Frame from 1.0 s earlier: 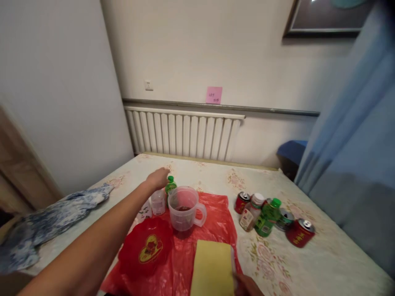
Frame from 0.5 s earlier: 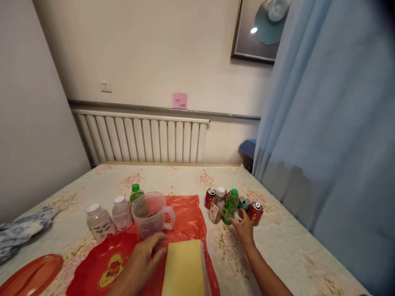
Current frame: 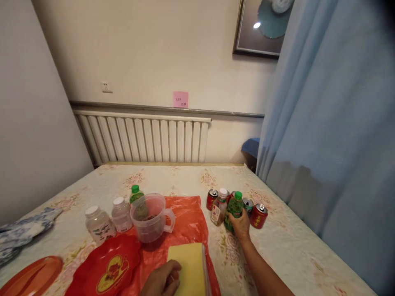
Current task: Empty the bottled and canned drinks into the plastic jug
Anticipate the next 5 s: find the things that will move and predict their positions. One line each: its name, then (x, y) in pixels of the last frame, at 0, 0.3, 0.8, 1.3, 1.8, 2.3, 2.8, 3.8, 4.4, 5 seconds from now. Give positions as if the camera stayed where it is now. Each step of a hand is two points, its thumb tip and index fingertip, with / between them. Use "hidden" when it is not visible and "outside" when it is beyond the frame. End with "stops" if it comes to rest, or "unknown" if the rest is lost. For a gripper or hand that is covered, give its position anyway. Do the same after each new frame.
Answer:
green plastic tea bottle: (234, 211) (218, 233) (188, 258) (186, 199) (173, 189) (166, 189) (164, 191) (167, 234) (170, 266) (163, 279)
green bottle cap: (238, 195) (214, 219) (159, 258) outside outside outside outside (139, 242) (141, 267) (157, 249)
left hand: (176, 282)/(181, 276) (187, 263)/(191, 240) (165, 260)/(168, 253) outside outside outside outside/(146, 292) (138, 247)/(145, 233) (144, 269)/(154, 249) outside/(158, 260)
right hand: (229, 212)/(236, 208) (218, 243)/(218, 226) (197, 266)/(188, 254) (187, 204)/(180, 194) (171, 193)/(165, 191) (162, 195)/(158, 193) (159, 195)/(158, 194) (178, 237)/(167, 226) (180, 276)/(169, 264) (166, 295)/(162, 258)

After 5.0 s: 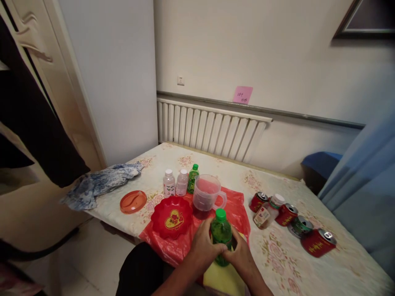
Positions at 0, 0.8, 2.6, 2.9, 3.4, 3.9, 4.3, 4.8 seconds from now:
green plastic tea bottle: (221, 237) (179, 204) (155, 188) stops
green bottle cap: (220, 214) (179, 183) (153, 172) stops
clear bottle with white and green label: (267, 212) (267, 212) (269, 208) (264, 216) (247, 236) (238, 212) (237, 184) (238, 175)
white bottle cap: (278, 199) (278, 199) (280, 196) (269, 201) (242, 230) (213, 213) (204, 223) (199, 223)
left hand: (222, 248)/(218, 222) (182, 206)/(177, 192) (165, 200)/(157, 193) (210, 219)/(209, 211) (230, 233)/(240, 222) (213, 217)/(214, 212) (207, 227)/(207, 224) (204, 227)/(205, 223)
right hand: (223, 249)/(220, 223) (230, 250)/(233, 229) (263, 210)/(272, 209) (259, 219)/(267, 213) (248, 246)/(242, 228) (251, 224)/(245, 208) (248, 188)/(240, 177) (242, 174)/(233, 169)

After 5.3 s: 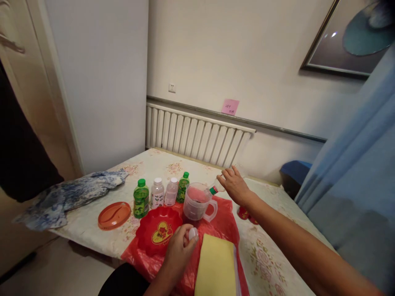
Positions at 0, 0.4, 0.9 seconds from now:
clear bottle with white and green label: (226, 183) (224, 189) (223, 207)
white bottle cap: (193, 234) (192, 221) (202, 201)
left hand: (195, 236)/(195, 231) (194, 225)/(194, 218) (202, 205)/(203, 196)
right hand: (224, 181)/(218, 178) (228, 192)/(220, 183) (226, 215)/(223, 202)

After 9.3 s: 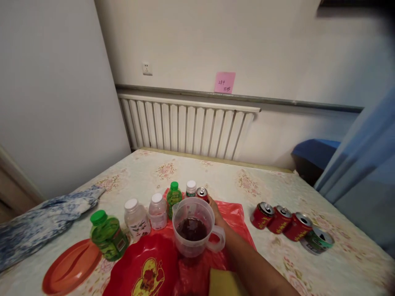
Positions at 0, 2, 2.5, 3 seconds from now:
teal green drink can: (317, 240) (303, 250) (236, 207) (212, 209)

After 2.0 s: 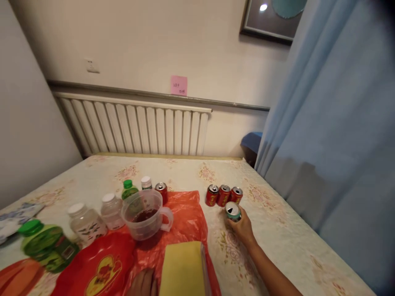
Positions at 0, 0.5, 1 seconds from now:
teal green drink can: (233, 214) (177, 191) (157, 197)
right hand: (229, 217)/(234, 205) (179, 199)/(175, 182) (164, 195)/(151, 188)

